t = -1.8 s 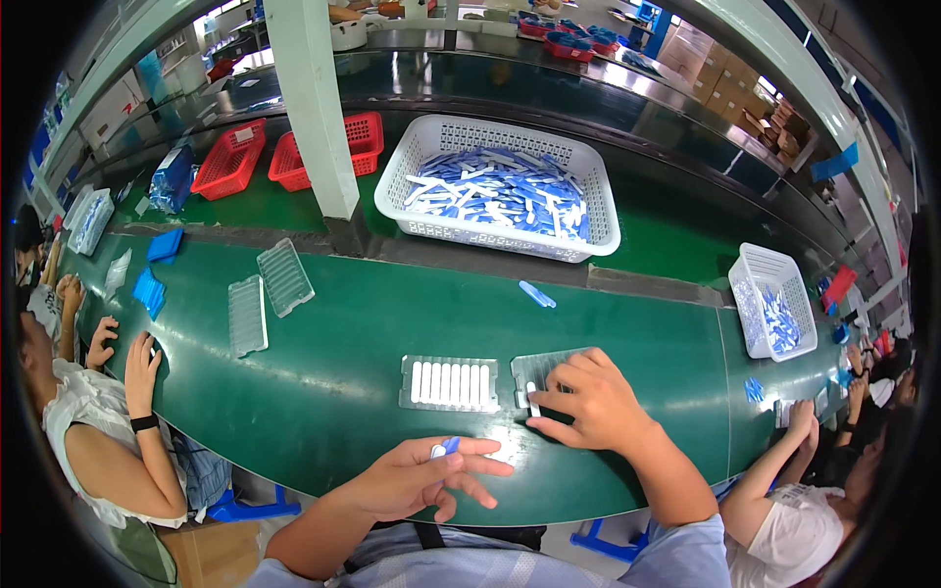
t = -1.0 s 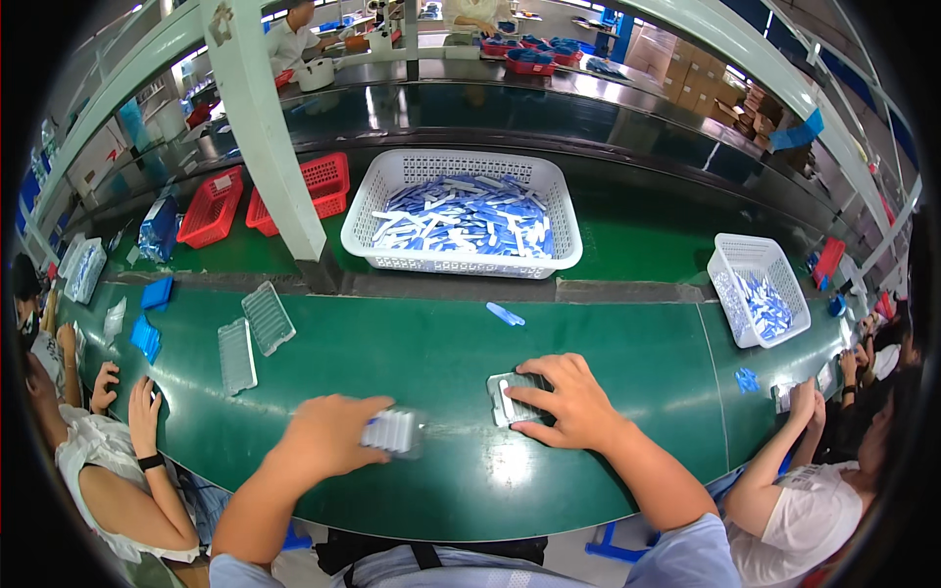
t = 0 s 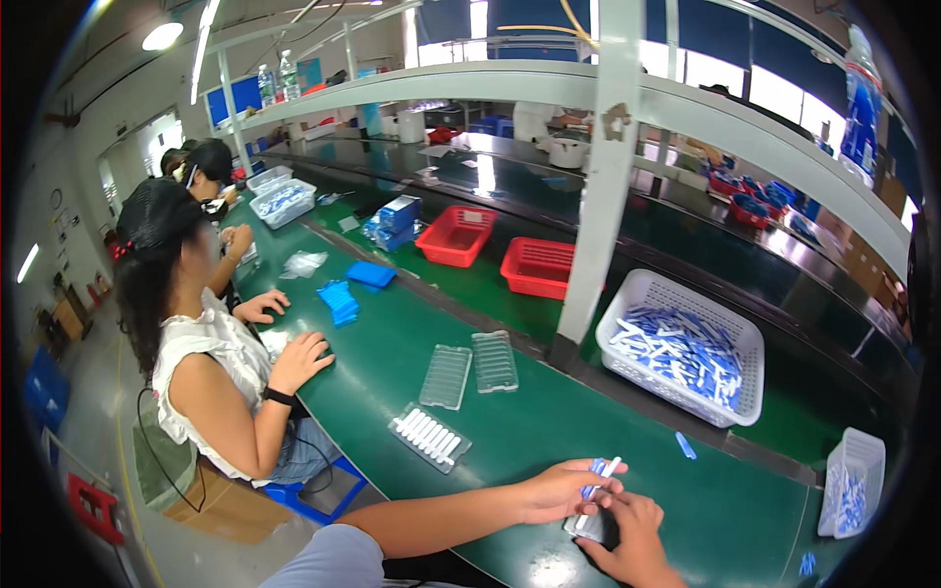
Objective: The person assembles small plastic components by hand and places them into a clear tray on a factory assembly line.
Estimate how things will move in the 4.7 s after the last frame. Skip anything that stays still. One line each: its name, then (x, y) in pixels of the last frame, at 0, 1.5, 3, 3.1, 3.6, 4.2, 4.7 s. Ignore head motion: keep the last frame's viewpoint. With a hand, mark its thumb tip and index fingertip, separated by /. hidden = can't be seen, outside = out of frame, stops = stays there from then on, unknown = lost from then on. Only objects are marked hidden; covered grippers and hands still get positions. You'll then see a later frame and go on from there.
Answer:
clear plastic tray: (588, 522) (608, 514) stops
bunch of blue and white plastic pieces: (600, 473) (580, 455) (596, 468) (599, 479) (599, 480) (582, 451) (595, 485)
small blue and white plastic piece: hidden hidden (632, 490) (618, 500) (621, 491) (592, 511) hidden
left hand: (614, 475)/(628, 470) (595, 455)/(604, 450) (606, 482)/(621, 478) (608, 486)/(623, 483) (609, 489)/(624, 481) (599, 457)/(609, 450) (609, 498)/(623, 498)
right hand: (589, 540)/(610, 500) (618, 523)/(619, 518) (639, 496)/(642, 490) (631, 506)/(632, 503) (621, 509)/(628, 496) (613, 542)/(609, 523) (648, 496)/(652, 486)

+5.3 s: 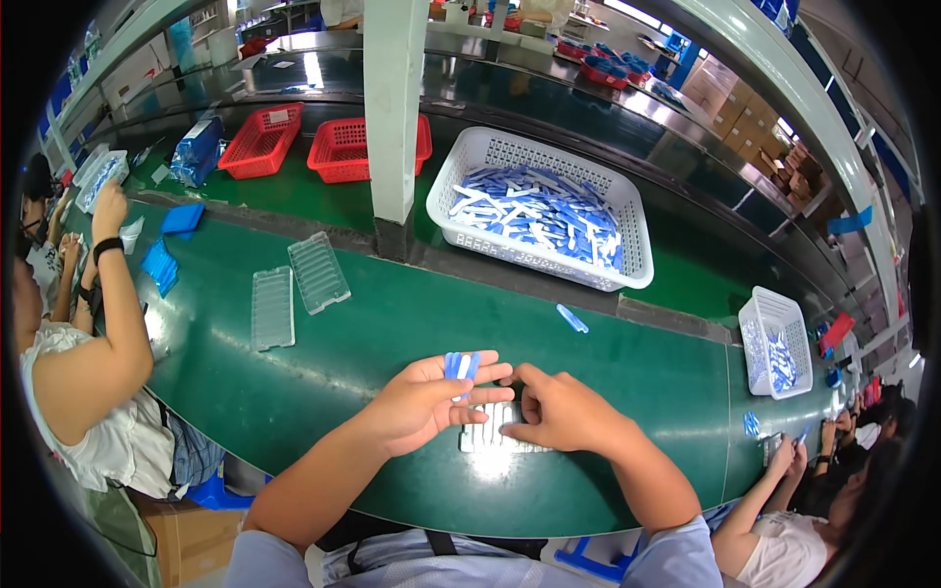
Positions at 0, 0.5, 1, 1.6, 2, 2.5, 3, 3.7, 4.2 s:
bunch of blue and white plastic pieces: (460, 369) (466, 383) (469, 405) (467, 397) (509, 449) (511, 454) (510, 454) (497, 443) hidden
small blue and white plastic piece: hidden (537, 368) (520, 427) hidden hidden hidden hidden hidden hidden
small blue and white plastic piece: hidden hidden hidden hidden hidden (535, 452) (530, 457) (526, 447) (530, 430)
left hand: (473, 382)/(492, 357) (488, 392)/(509, 380) (480, 415)/(478, 403) (483, 405)/(504, 398) (525, 457)/(537, 464) (531, 468)/(540, 478) (523, 462)/(546, 455) (523, 456)/(516, 471) (518, 448)/(515, 443)
right hand: (513, 423)/(517, 396) (556, 369)/(557, 374) (532, 431)/(541, 431) (527, 456)/(533, 417) (531, 456)/(529, 434) (526, 456)/(524, 444) (534, 450)/(535, 443) (542, 449)/(537, 440) (538, 429)/(545, 429)

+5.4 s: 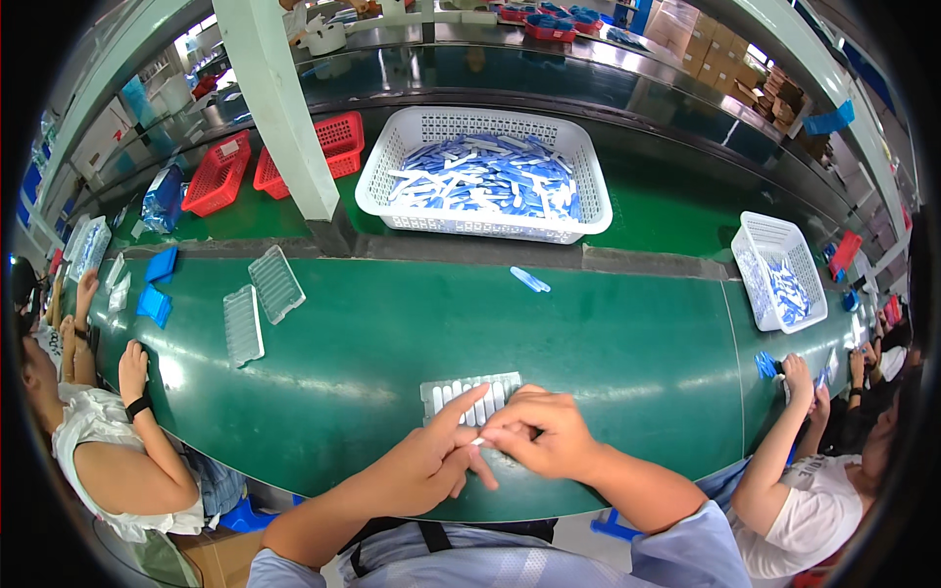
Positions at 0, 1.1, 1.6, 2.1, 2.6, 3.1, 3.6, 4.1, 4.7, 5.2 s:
clear plastic tray: (470, 398) (487, 404) (494, 402) (477, 398) stops
left hand: (478, 457)/(488, 395) (463, 452)/(481, 405) (480, 454)/(505, 411) (466, 398)/(495, 346) (415, 224)/(431, 142) (416, 185)/(436, 148) (427, 177)/(441, 151) (434, 172)/(440, 151) (429, 158)/(435, 136) (444, 151)/(442, 125)
right hand: (493, 434)/(491, 428) (518, 404)/(510, 360) (521, 408)/(508, 363) (533, 357)/(534, 351) (532, 366)/(535, 365) (524, 370)/(529, 373) (521, 381)/(527, 377) (525, 370)/(538, 378) (523, 369)/(531, 374) (522, 363)/(527, 369)

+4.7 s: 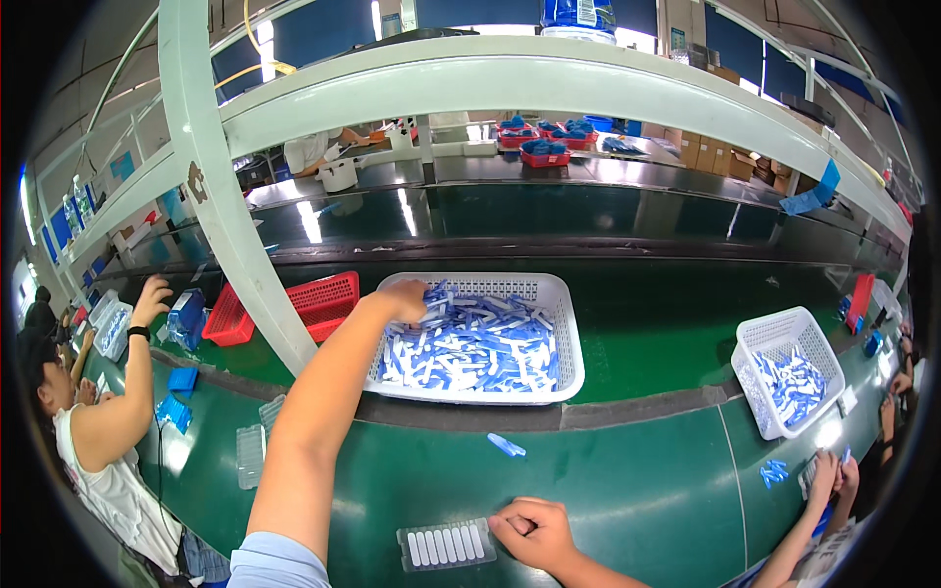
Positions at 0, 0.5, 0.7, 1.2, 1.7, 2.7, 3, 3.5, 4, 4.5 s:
clear plastic tray: (447, 544) (447, 544) (447, 544) (447, 544) (447, 544) (302, 523) (269, 512) stops
bunch of blue and white plastic pieces: (435, 295) (435, 287) (431, 297) (415, 258) (393, 348) (359, 586) (347, 565) (371, 585) (347, 585) (351, 573)
left hand: (418, 317)/(425, 293) (430, 312)/(429, 284) (440, 318)/(423, 294) (435, 277)/(428, 283) (447, 338)/(429, 330) outside (367, 579)/(374, 572) (406, 586)/(413, 573) outside/(386, 560) (390, 584)/(392, 575)
right hand: (494, 520)/(502, 525) (492, 516)/(498, 520) (490, 517)/(497, 521) (492, 512)/(499, 516) (496, 510)/(499, 501) (341, 541)/(341, 504) (326, 564)/(311, 531) (348, 578)/(339, 575) (340, 576)/(340, 571) outside/(346, 568)

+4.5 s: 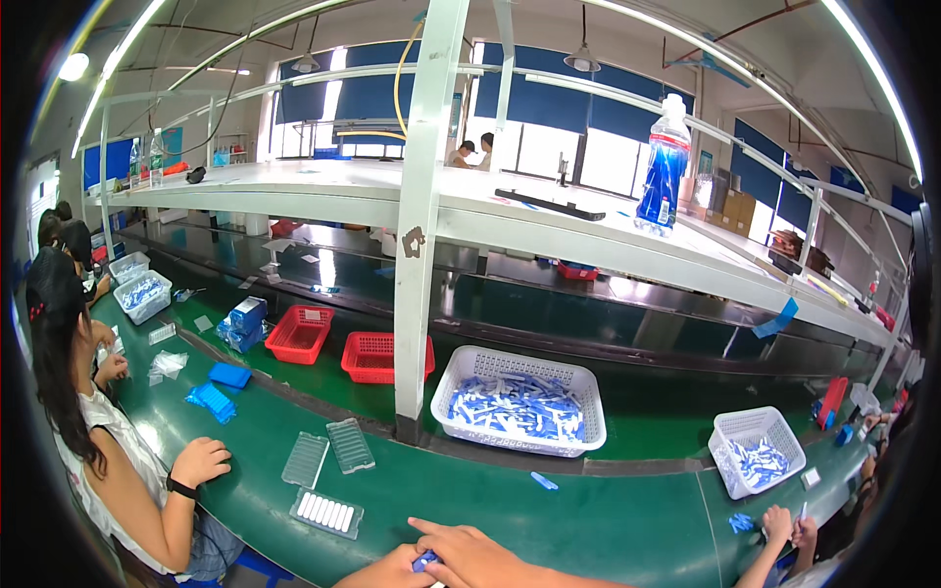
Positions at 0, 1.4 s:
bunch of blue and white plastic pieces: (425, 562) (373, 506)
left hand: (455, 574)/(455, 568) (400, 504)/(391, 500)
right hand: (429, 573)/(425, 556) (420, 547)/(421, 529)

